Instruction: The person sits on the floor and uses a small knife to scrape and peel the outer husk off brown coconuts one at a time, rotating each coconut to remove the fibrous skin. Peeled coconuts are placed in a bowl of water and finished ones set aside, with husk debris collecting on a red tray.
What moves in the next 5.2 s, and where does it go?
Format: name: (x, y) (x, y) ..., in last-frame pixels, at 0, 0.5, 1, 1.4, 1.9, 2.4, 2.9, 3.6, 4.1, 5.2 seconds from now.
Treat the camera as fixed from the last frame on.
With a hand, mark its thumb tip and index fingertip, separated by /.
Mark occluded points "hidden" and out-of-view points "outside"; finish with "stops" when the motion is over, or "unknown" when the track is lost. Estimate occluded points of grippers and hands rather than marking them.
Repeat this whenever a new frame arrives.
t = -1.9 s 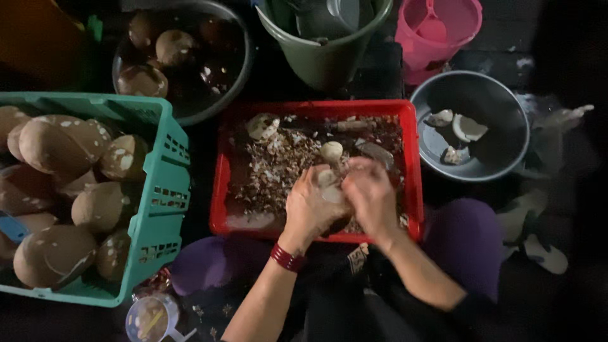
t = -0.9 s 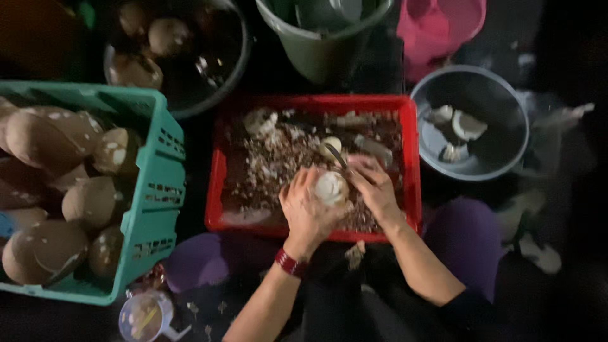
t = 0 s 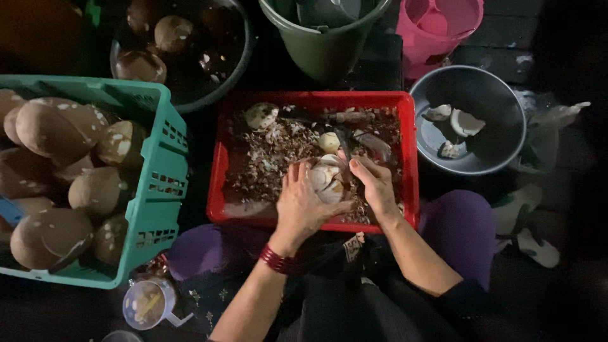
small dark knife: (344, 145) (339, 151) (311, 163) (347, 147) (361, 147) (316, 158) (353, 133) hidden hidden hidden
left hand: (350, 202)/(310, 161) (343, 192)/(324, 157) (345, 185)/(324, 158) (353, 187)/(322, 147) (357, 201)/(322, 154) (350, 179)/(321, 147) (345, 195)/(326, 142) (341, 193)/(328, 160) (346, 198)/(341, 162) (269, 175)/(267, 167)
right hand: (356, 163)/(348, 159) (344, 170)/(341, 162) (338, 170)/(335, 160) (362, 159)/(354, 155) (347, 164)/(344, 154) (338, 166)/(340, 161) (364, 149)/(356, 145) (342, 168)/(340, 165) (350, 160)/(353, 148) (365, 161)/(368, 145)

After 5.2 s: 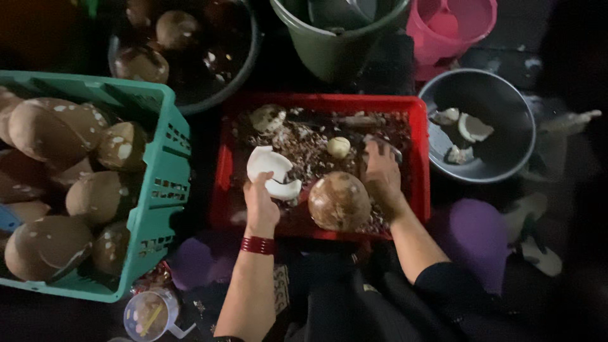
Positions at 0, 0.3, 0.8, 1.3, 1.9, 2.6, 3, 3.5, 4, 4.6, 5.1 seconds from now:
mottled brown coconut shell: (339, 201) (339, 201) (339, 201) (339, 201) (339, 201) (339, 201) (339, 201) (339, 201) (354, 194) (367, 234) (355, 230)
large white coconut flesh piece: (272, 172) (268, 166) (258, 161) (232, 73) (233, 73) (234, 72) (383, 84) (436, 127) (444, 126) stops
small white coconut flesh piece: hidden hidden (396, 141) hidden hidden hidden (384, 133) (416, 124) (452, 114) stops
dark coconut with white flecks: (219, 63) (219, 63) (219, 63) (219, 63) (219, 63) (219, 63) (219, 63) (219, 63) (219, 63) (236, 71) (229, 75)
left hand: (269, 174)/(268, 165) (275, 179)/(271, 175) (274, 173)/(267, 167) (233, 87)/(231, 77) (258, 94)/(260, 103) (237, 91)/(234, 77) (371, 117)/(358, 96) (300, 161)/(296, 143) (365, 222)/(352, 161) (248, 86)/(221, 67) (249, 82)/(208, 61)
right hand: (366, 160)/(370, 144) (364, 171)/(369, 152) (407, 140)/(398, 135) (277, 68)/(267, 53) (278, 74)/(263, 46) (289, 76)/(279, 76) (386, 115)/(382, 107) (433, 122)/(446, 118) (378, 193)/(379, 171) (394, 211)/(382, 194) (369, 261)/(342, 206)

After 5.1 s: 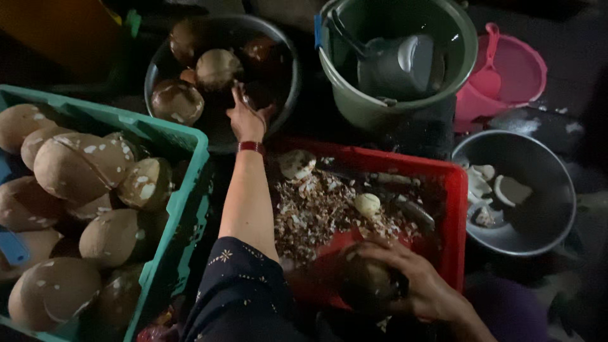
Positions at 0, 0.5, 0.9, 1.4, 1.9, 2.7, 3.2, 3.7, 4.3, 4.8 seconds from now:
small dark knife: hidden hidden (435, 185) (414, 182) (381, 161) (368, 190) (361, 184) (385, 200) (406, 226) (390, 198)
mottled brown coconut shell: (368, 278) (408, 216) (358, 176) stops
dark coconut with white flecks: (257, 98) (257, 96) (242, 90) (243, 78) (346, 191) (348, 221) (349, 217) (260, 108) (244, 118) hidden
reddish-brown coconut: (263, 55) (263, 55) (263, 55) (263, 55) (263, 55) (263, 55) (263, 55) (263, 55) (260, 75) (261, 73)
left hand: (273, 102)/(236, 77) (272, 98)/(235, 81) (213, 97)/(226, 76) (218, 88)/(225, 72) (352, 216)/(341, 155) (363, 253)/(325, 192) (365, 247)/(342, 193) (282, 115)/(248, 89) (276, 79)/(271, 60) (248, 95)/(250, 69)
right hand: (377, 310)/(354, 246) (431, 216)/(423, 198) (426, 205)/(430, 196) (419, 194)/(411, 190) (390, 184)/(383, 173) (376, 206)/(366, 197) (373, 199)/(359, 194) (395, 217)/(390, 216) (413, 241)/(402, 238) (396, 216)/(382, 210)

